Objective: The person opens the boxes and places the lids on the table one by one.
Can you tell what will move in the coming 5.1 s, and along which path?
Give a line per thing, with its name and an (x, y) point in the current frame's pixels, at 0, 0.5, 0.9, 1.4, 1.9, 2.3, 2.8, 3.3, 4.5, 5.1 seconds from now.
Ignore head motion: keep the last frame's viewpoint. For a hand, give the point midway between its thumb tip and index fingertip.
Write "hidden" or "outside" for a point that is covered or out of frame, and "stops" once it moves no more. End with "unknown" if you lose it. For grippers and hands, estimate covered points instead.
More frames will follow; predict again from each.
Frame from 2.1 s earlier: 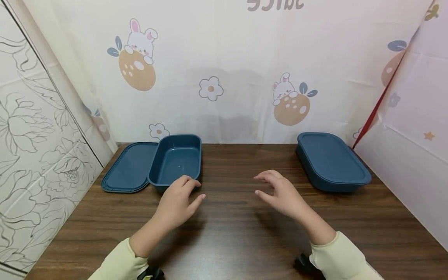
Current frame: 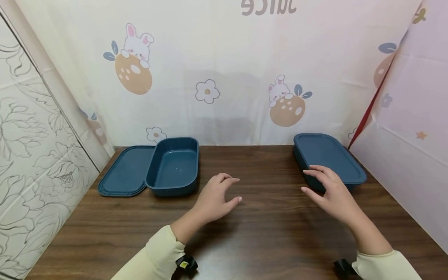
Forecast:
blue plastic lid: (328, 159) (328, 159) (328, 159) (328, 159) (328, 159) (328, 159) (328, 159) (328, 158) (321, 164) (320, 164)
left hand: (247, 190) (261, 191) (270, 193) (277, 194) (288, 194) (294, 185) (303, 179) (301, 176) (309, 174) (310, 172)
right hand: (311, 183) (329, 181) (336, 181) (343, 179) (355, 176) (366, 174) (375, 171) (368, 171) (361, 178) (357, 169)

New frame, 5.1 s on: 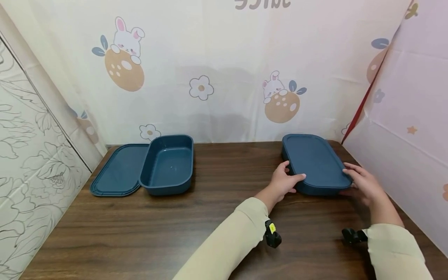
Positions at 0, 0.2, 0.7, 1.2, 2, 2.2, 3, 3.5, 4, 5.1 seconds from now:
blue plastic box: (314, 172) (312, 172) (312, 174) (312, 175) (308, 175) (307, 176) (298, 177) (292, 178) (285, 179) (267, 183)
blue plastic lid: (315, 160) (314, 161) (314, 163) (313, 164) (310, 164) (308, 165) (299, 166) (292, 167) (286, 169) (267, 172)
left hand: (305, 168) (302, 168) (302, 169) (300, 171) (295, 172) (293, 173) (283, 175) (276, 177) (268, 179) (249, 184)
right hand: (350, 164) (348, 167) (348, 171) (348, 173) (345, 173) (344, 174) (335, 175) (329, 176) (322, 179) (301, 182)

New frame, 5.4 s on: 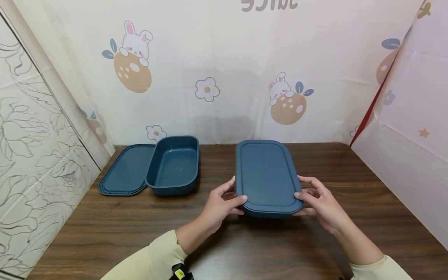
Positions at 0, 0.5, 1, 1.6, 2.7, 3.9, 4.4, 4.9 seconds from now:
blue plastic box: (267, 187) (256, 191) (247, 195) stops
blue plastic lid: (267, 175) (255, 180) (247, 184) (245, 187) stops
left hand: (248, 187) (238, 194) (229, 198) (228, 200) (228, 204) (231, 217) (236, 222) (234, 220)
right hand: (302, 186) (291, 191) (282, 193) (280, 196) (283, 198) (266, 214) (257, 223) (257, 224)

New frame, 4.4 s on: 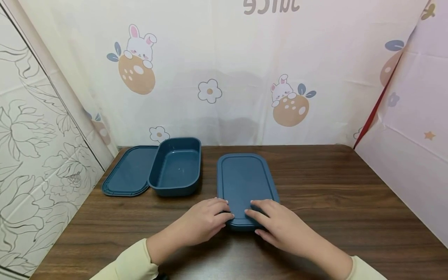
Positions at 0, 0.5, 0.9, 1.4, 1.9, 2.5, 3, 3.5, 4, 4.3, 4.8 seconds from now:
blue plastic lid: (246, 188) (247, 189) (247, 189) (247, 187) (250, 184) (253, 181) (254, 182) (256, 182) (258, 181) (259, 180) (262, 178)
left hand: (236, 222) (235, 221) (236, 221) (237, 217) (237, 210) (226, 204) (220, 202) (215, 203) (214, 204) (217, 205) (224, 206)
right hand: (258, 224) (257, 225) (257, 225) (259, 221) (265, 214) (275, 211) (281, 213) (285, 212) (287, 213) (289, 214) (293, 213)

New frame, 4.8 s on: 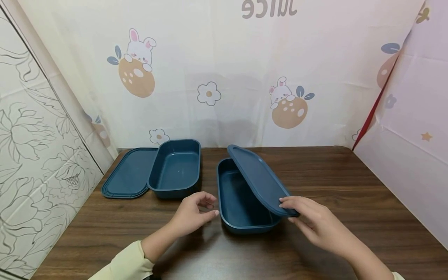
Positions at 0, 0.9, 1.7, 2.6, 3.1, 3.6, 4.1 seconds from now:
blue plastic box: (247, 198) (247, 195) (246, 195) (247, 193) (250, 192) (255, 188) (261, 185)
blue plastic lid: (260, 180) (267, 176) (282, 168) (298, 164) (310, 167) (318, 168) (327, 167)
left hand: (223, 207) (229, 202) (226, 202) (227, 199) (229, 198) (234, 194) (240, 191)
right hand: (292, 214) (299, 212) (311, 202) (324, 194) (336, 193) (344, 188) (350, 188)

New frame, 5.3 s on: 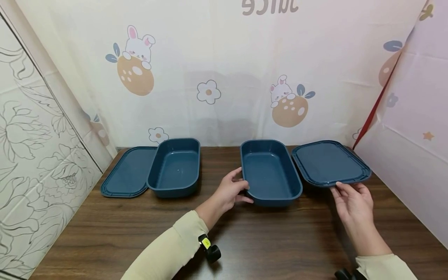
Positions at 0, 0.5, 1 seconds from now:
left hand: (254, 178) (259, 174) (262, 170)

